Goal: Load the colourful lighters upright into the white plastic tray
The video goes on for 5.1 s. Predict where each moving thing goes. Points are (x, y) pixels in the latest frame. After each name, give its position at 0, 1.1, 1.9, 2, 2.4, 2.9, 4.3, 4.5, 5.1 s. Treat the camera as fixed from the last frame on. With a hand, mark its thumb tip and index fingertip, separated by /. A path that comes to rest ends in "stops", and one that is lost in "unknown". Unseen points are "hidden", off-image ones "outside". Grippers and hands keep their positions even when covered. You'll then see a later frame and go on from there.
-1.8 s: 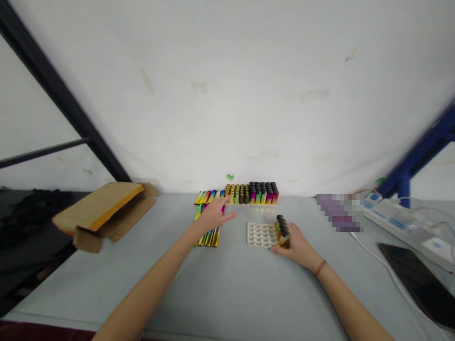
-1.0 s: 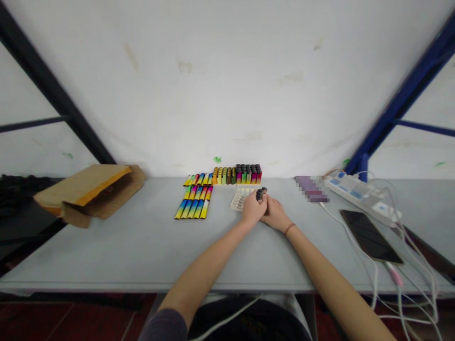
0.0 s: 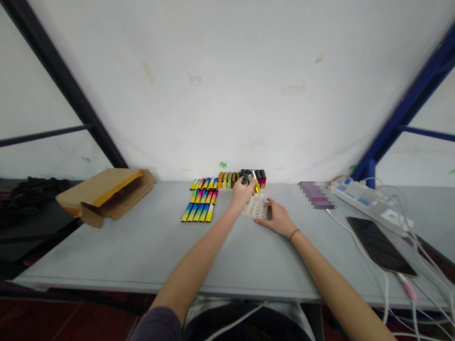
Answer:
white plastic tray: (255, 207) (252, 207) (251, 208) (251, 207) (251, 207) (274, 201) (252, 185) stops
white plastic tray: (256, 189) (256, 189) (256, 189) (256, 189) (256, 189) (254, 189) (258, 217) stops
bunch of colourful lighters: (249, 181) (199, 194) (193, 196) stops
left hand: (251, 180)/(251, 182) (206, 189)/(200, 188) (202, 193)/(201, 190) (203, 195)/(203, 191) (208, 202)/(209, 193) (246, 188)/(250, 177) (248, 225)/(242, 198) (248, 221)/(248, 202) (241, 211)/(242, 195)
right hand: (257, 220)/(264, 200) (257, 220)/(262, 199) (256, 219)/(259, 203) (257, 219)/(259, 204) (257, 219)/(257, 206) (279, 211)/(280, 205) (259, 186)/(258, 185) (275, 195)/(262, 195) (256, 228)/(258, 201)

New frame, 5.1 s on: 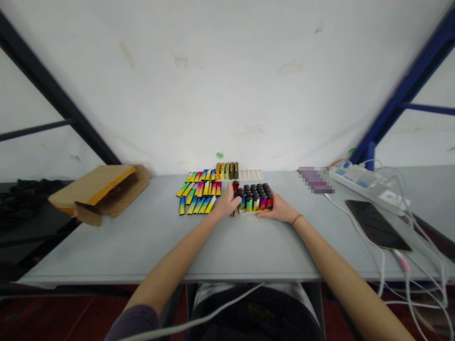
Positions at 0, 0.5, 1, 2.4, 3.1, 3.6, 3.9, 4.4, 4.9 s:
bunch of colourful lighters: (237, 195) (239, 198) (234, 194) (205, 174) stops
pink and yellow lighter: (233, 208) (236, 220) (236, 220) (236, 220) (236, 221) (205, 174) (211, 173) stops
left hand: (240, 201)/(240, 186) (242, 203)/(241, 191) (239, 191)/(236, 185) (207, 170)/(203, 168) (241, 237)/(242, 214) (212, 184)/(210, 176) (214, 180)/(215, 175) (254, 209)/(251, 191) (249, 203)/(246, 187)

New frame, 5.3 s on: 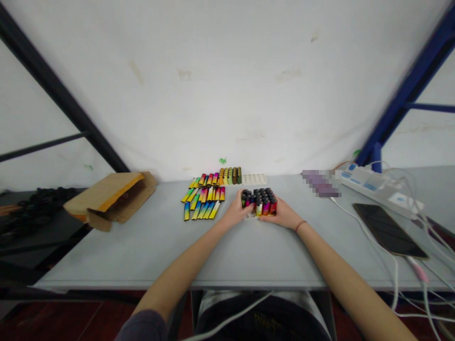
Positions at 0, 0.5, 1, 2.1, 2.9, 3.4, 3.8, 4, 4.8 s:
bunch of colourful lighters: (247, 200) (197, 188) (203, 191) (195, 193) (200, 193) hidden hidden hidden hidden
blue and yellow lighter: hidden hidden (222, 190) (222, 190) (242, 189) (241, 198) (234, 193) (221, 195) (218, 193)
left hand: (254, 205)/(248, 191) (205, 189)/(202, 187) (210, 189)/(201, 184) (196, 190)/(194, 188) (243, 193)/(245, 189) (240, 200)/(244, 198) (231, 197)/(237, 196) (217, 197)/(224, 198) (262, 208)/(255, 196)

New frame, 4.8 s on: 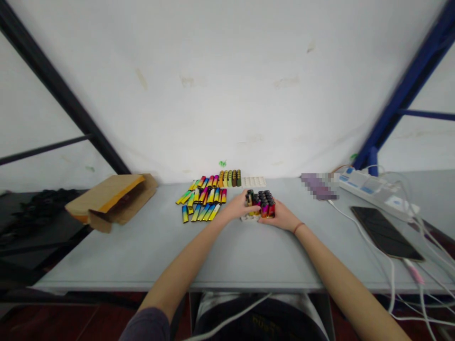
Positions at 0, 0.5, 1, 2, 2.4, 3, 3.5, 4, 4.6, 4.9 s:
bunch of colourful lighters: (252, 202) (253, 201) (249, 197) (200, 203) (199, 206) (199, 210) stops
bunch of colourful lighters: hidden hidden hidden (263, 204) (263, 204) (263, 204) (263, 204) (259, 199) (260, 203) (254, 197)
left hand: (261, 210)/(255, 198) (259, 207)/(255, 195) (252, 200)/(247, 188) (206, 199)/(197, 198) (205, 200)/(197, 196) (200, 202)/(201, 199) (239, 205)/(236, 192) (265, 211)/(260, 197) (263, 210)/(260, 204) (258, 201)/(255, 198)

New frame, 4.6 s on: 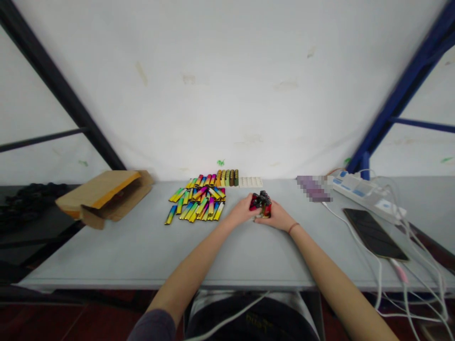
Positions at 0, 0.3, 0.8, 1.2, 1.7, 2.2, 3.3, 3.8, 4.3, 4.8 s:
white plastic tray: (254, 215) (253, 213) (253, 212) (252, 212) (252, 212) (252, 212) (252, 211) (253, 211) (249, 209) (247, 205)
bunch of colourful lighters: (257, 203) (250, 197) (198, 191) (200, 193) stops
left hand: (260, 209)/(256, 204) (254, 201)/(252, 198) (203, 193)/(201, 194) (206, 191)/(199, 182) (203, 190)/(205, 187) (198, 192)/(201, 190) (195, 185)/(201, 183) (195, 191)/(194, 192) (277, 205)/(267, 197) (264, 199)/(262, 200)

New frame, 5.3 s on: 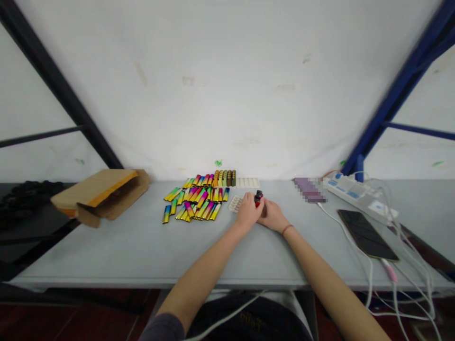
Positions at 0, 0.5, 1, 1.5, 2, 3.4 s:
white plastic tray: (243, 207) (243, 206) (244, 207) (246, 207) (246, 210) (250, 215)
bunch of colourful lighters: (258, 200) (258, 201) (255, 198) (214, 186) (197, 178) (194, 183)
left hand: (260, 199)/(258, 201) (261, 204)/(258, 204) (259, 198)/(256, 201) (222, 179)/(216, 183) (204, 179)/(198, 179) (251, 225)/(254, 209)

